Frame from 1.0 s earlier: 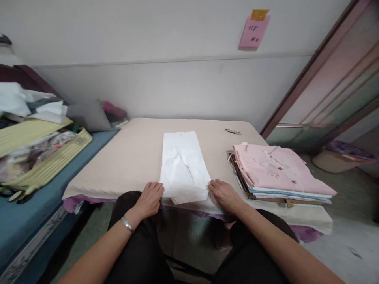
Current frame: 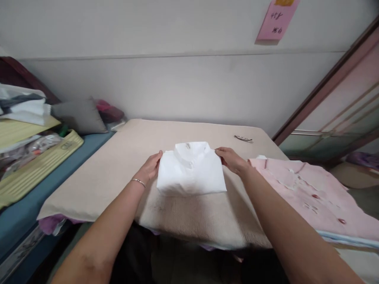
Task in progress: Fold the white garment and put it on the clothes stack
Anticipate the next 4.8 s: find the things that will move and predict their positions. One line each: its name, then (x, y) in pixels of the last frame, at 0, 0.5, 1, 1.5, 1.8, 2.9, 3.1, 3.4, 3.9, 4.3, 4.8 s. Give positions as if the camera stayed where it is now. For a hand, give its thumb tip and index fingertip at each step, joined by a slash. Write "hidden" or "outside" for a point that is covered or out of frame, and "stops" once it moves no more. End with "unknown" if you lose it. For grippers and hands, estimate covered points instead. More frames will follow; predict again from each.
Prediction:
white garment: (191, 170) (188, 173) (188, 171) (190, 174) (193, 180) stops
left hand: (166, 155)/(166, 160) (171, 163)/(169, 163) (166, 165)/(161, 163) (167, 172)/(166, 174) (171, 180)/(168, 182) (186, 173)/(180, 162) (185, 173)/(179, 163) (191, 188)/(186, 175) (187, 182)/(184, 171) (171, 168)/(168, 163) (171, 171)/(166, 172)
right hand: (214, 154)/(216, 158) (208, 165)/(211, 169) (211, 166)/(212, 175) (212, 177)/(215, 185) (212, 185)/(216, 192) (198, 176)/(205, 164) (200, 175)/(207, 165) (195, 186)/(200, 174) (194, 190)/(199, 176) (210, 180)/(215, 174) (212, 185)/(217, 182)

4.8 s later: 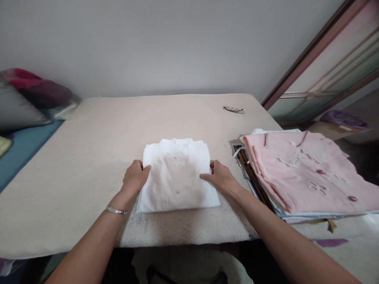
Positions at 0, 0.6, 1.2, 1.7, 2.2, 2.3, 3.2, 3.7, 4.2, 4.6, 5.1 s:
white garment: (177, 176) (178, 176) (178, 176) (177, 176) (176, 182) (180, 188) (378, 176) outside outside outside outside
left hand: (149, 166)/(144, 168) (149, 166)/(146, 170) (149, 166)/(145, 170) (149, 166)/(145, 171) (152, 170)/(151, 173) (158, 173)/(157, 173) (291, 152)/(279, 143) (293, 157)/(278, 149) (328, 150)/(303, 133) (304, 160)/(282, 140) (338, 165)/(310, 143)
right hand: (203, 175)/(208, 169) (204, 175)/(205, 175) (203, 174)/(205, 174) (203, 174)/(205, 173) (210, 175)/(210, 169) (217, 176)/(215, 169) outside/(370, 158) outside/(369, 160) (374, 154)/(364, 150) (303, 142)/(310, 133) unknown

